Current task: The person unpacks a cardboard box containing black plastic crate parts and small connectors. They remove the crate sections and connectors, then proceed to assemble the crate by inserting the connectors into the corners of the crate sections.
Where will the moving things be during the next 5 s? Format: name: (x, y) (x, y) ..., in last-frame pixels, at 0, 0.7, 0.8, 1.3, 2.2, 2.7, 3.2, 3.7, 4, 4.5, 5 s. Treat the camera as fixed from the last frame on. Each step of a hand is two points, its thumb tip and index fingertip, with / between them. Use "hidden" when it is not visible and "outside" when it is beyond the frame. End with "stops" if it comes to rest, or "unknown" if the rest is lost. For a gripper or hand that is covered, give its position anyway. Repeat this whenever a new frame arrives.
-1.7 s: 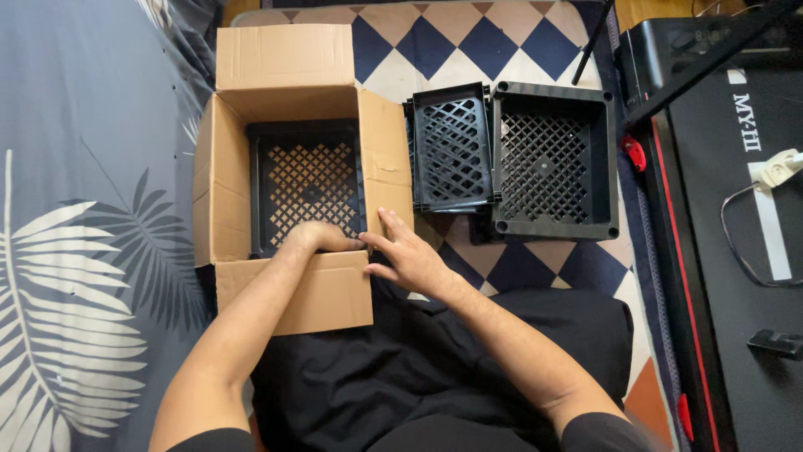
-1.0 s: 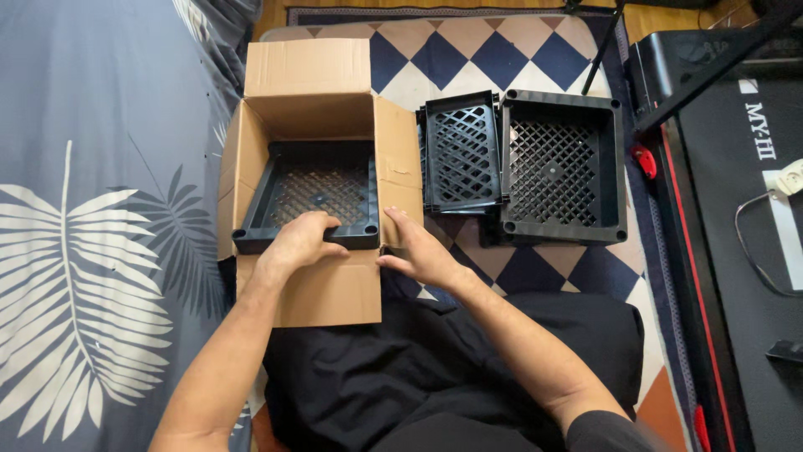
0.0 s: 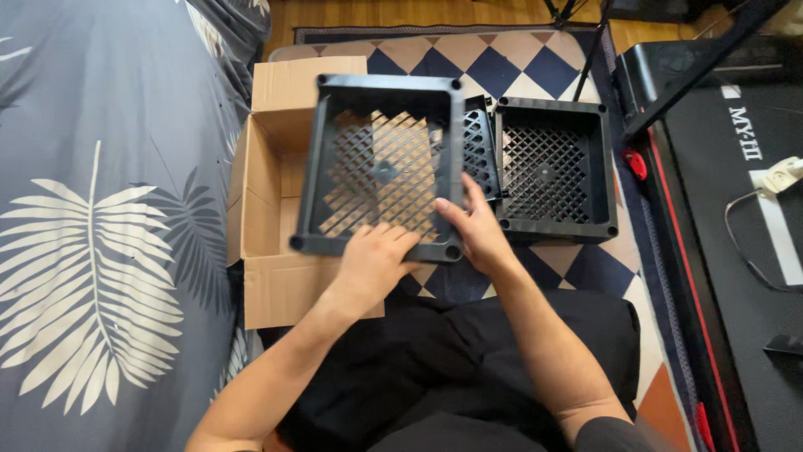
cardboard box: (299, 195) (326, 192) (329, 195) (319, 185) (131, 258) hidden hidden hidden hidden hidden hidden
shallow black lattice crate tray: (383, 169) (516, 162) (511, 164) (479, 162) (446, 159) (445, 160) (441, 156) (340, 181) (339, 182) (343, 189) (343, 189)
left hand: (421, 267)/(420, 237) (397, 250)/(374, 215) (392, 249)/(380, 228) (346, 224)/(345, 206) (222, 437)/(200, 398) (295, 436)/(283, 415) (293, 432)/(285, 415) (272, 431)/(269, 418) (249, 437)/(247, 425) (209, 411)/(211, 400) (484, 238)/(480, 237)
right hand: (444, 203)/(454, 175) (571, 188)/(570, 172) (568, 188)/(566, 171) (536, 181)/(538, 160) (496, 181)/(516, 158) (497, 179)/(508, 160) (492, 176)/(508, 158) (389, 194)/(403, 179) (378, 198)/(392, 184) (411, 245)/(409, 226) (537, 248)/(534, 244)

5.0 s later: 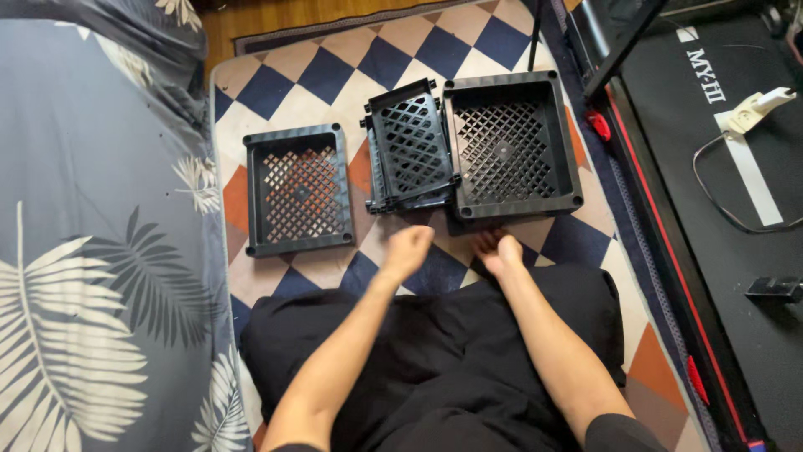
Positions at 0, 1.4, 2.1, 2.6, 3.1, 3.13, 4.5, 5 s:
shallow black lattice crate tray: (299, 191) (299, 191) (293, 190) (295, 186) (277, 186) (278, 185) (264, 180) (264, 180)
stack of deep black crate baskets: (511, 147) (529, 131) stops
pair of black lattice side panels: (410, 144) (410, 137) (392, 145) (393, 140) (415, 146) (417, 145) (322, 114) (304, 87)
left hand: (430, 230)/(429, 228) (396, 161)/(381, 159) (342, 183)/(332, 177) (348, 224)/(333, 207) (332, 211)/(315, 200) (336, 206)/(322, 197) (347, 147)/(340, 143) (324, 110)/(308, 116)
right hand: (495, 230)/(492, 226) (592, 194)/(581, 193) (495, 210)/(494, 203) (425, 183)/(436, 192) (455, 188)/(453, 190) (457, 190)/(455, 192) (400, 178)/(396, 174) (395, 208)/(395, 201)

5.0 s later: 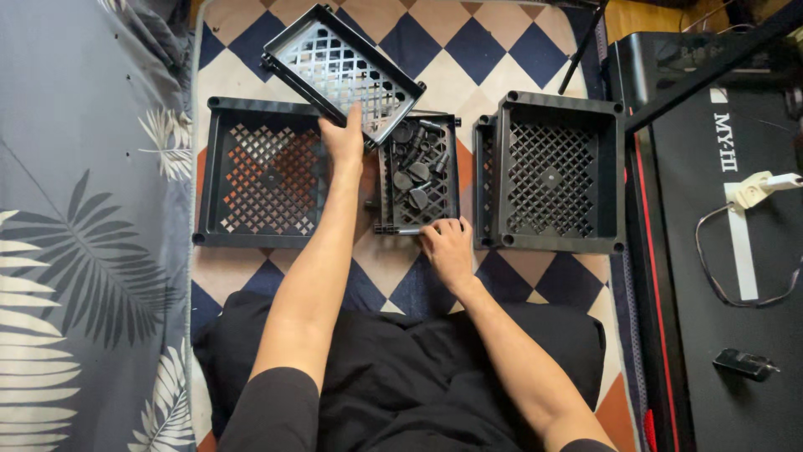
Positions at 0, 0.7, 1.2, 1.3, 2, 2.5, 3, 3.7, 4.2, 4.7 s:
shallow black lattice crate tray: (265, 175) (265, 175) (265, 175) (265, 184) (264, 185) (263, 186) (272, 201) (217, 186) (266, 212) (273, 233)
pair of black lattice side panels: (344, 75) (381, 70) (366, 82) stops
black lattice side panel: (419, 175) (431, 206) (431, 202) (436, 218) stops
black caster wheel: (419, 198) (419, 198) (419, 198) (419, 198) (433, 254) (436, 266) (442, 299) (387, 327) (298, 399) (280, 409)
left hand: (357, 106)/(334, 105) (368, 94)/(360, 105) (338, 208)/(330, 201) (329, 218)/(315, 207) (333, 234)/(315, 221) (332, 236)/(314, 222) (346, 247)/(324, 223) (178, 216)/(201, 205) (177, 273)/(196, 248) (246, 298)/(274, 281)
right hand: (419, 239)/(421, 231) (431, 271)/(432, 266) (440, 252)/(438, 242) (441, 235)/(443, 225) (437, 245)/(447, 223) (431, 248)/(451, 228) (434, 278)/(443, 265) (381, 296)/(387, 277) (310, 330)/(313, 305) (298, 343)/(299, 318)

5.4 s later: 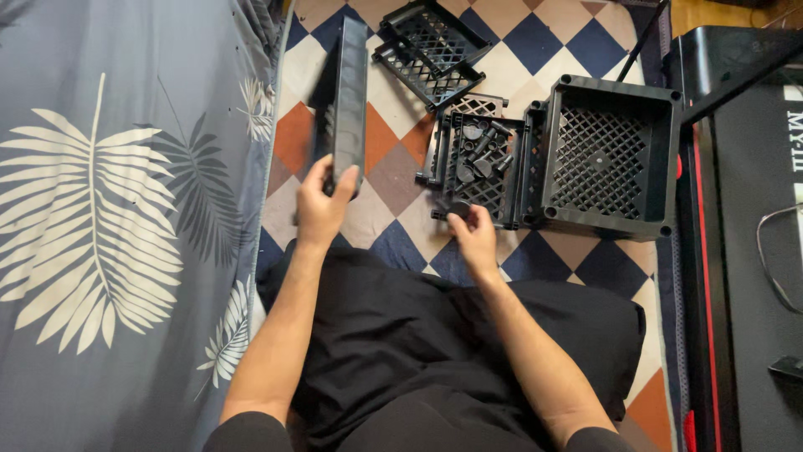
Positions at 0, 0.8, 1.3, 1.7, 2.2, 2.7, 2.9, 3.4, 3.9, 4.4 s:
shallow black lattice crate tray: (341, 110) (329, 133) (322, 114) (342, 105) (378, 115) (351, 112) (356, 114) (373, 120) (381, 121) (392, 121)
black caster wheel: (459, 211) (502, 194) (502, 199) stops
small black tube connector: hidden hidden (491, 164) (380, 187) (376, 207) (419, 204) (410, 200) (390, 208) (394, 213) (395, 215)
left hand: (348, 174)/(345, 164) (382, 184)/(365, 168) (351, 156)/(338, 147) (294, 171)/(309, 163) (337, 187)/(355, 174) (361, 182)/(351, 167) (349, 181)/(348, 169) (350, 188)/(361, 175) (369, 194)/(367, 178) (374, 198)/(368, 179)
right hand: (451, 214)/(458, 206) (501, 189)/(511, 173) (491, 164)/(495, 155) (388, 199)/(393, 180) (376, 220)/(378, 197) (417, 212)/(424, 195) (406, 216)/(409, 192) (390, 221)/(389, 195) (394, 224)/(394, 205) (395, 224)/(398, 210)

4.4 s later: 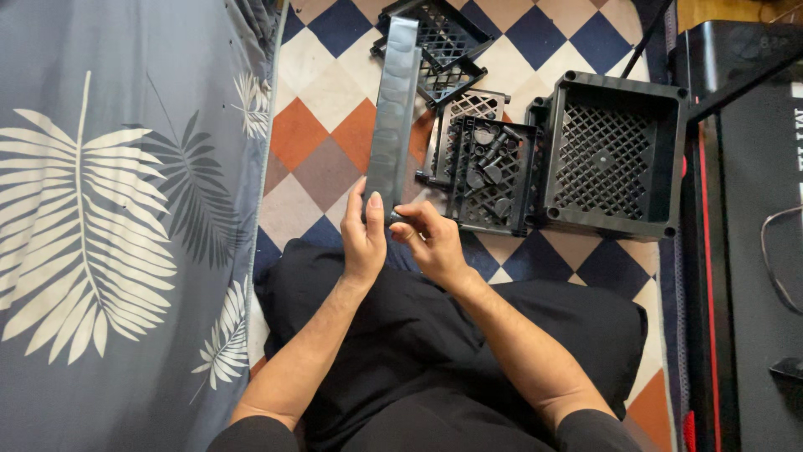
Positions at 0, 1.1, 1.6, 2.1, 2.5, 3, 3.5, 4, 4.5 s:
shallow black lattice crate tray: (394, 122) (352, 151) (349, 164) (360, 122) (398, 150) (406, 224) (417, 203) (430, 189) (400, 150)
small black tube connector: (397, 216) hidden hidden hidden (369, 261) (388, 331) (377, 306) hidden hidden
small black tube connector: (511, 133) (514, 133) (519, 136) (468, 140) (448, 158) (442, 174) (462, 182) (476, 184) (476, 186)
left hand: (375, 200)/(370, 180) (375, 221)/(366, 204) (416, 173)/(397, 154) (390, 156)/(383, 136) (387, 192)/(384, 160) (412, 206)/(392, 141) (431, 207)/(420, 144) (447, 210)/(437, 145) (439, 194)/(446, 141)
right hand: (396, 226)/(400, 212) (512, 143)/(519, 136) (513, 141)/(527, 136) (467, 153)/(468, 143) (448, 170)/(451, 152) (440, 186)/(445, 166) (445, 193)/(455, 175) (462, 186)/(467, 178) (476, 196)/(475, 183)

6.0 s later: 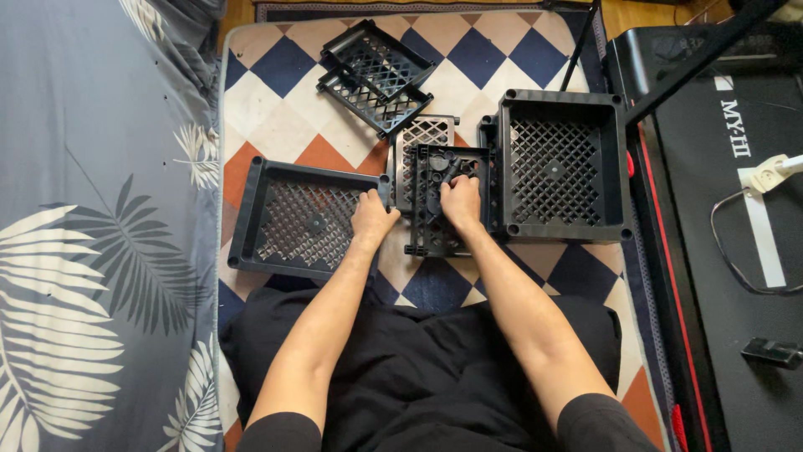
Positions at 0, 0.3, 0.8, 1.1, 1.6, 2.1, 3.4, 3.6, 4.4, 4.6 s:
shallow black lattice crate tray: (311, 221) (303, 225) (277, 159) (317, 168) (340, 182) (356, 172) (373, 146) (372, 144) (383, 146) (385, 149)
small black tube connector: hidden hidden (323, 273) (348, 286) (374, 295) (416, 278) hidden hidden (423, 250) (425, 253)
small black tube connector: hidden hidden hidden hidden hidden hidden (427, 115) (424, 115) (441, 110) (447, 112)
small black tube connector: (449, 180) (448, 181) (452, 200) (461, 216) (478, 249) (473, 257) (317, 223) stops
left hand: (394, 211)/(376, 197) (382, 215)/(367, 195) (259, 230)/(232, 198) (238, 218)/(254, 210) (228, 224)/(244, 192) (268, 214)/(287, 209) (303, 217)/(323, 216) (304, 217)/(323, 216) (311, 219)/(332, 218) (311, 218)/(331, 217)
right hand: (444, 183)/(455, 184) (442, 183)/(455, 184) (444, 197)/(452, 193) (458, 224)/(465, 217) (477, 259)/(481, 248) (474, 267)/(481, 254) (329, 235)/(325, 215) (326, 235)/(323, 215) stops

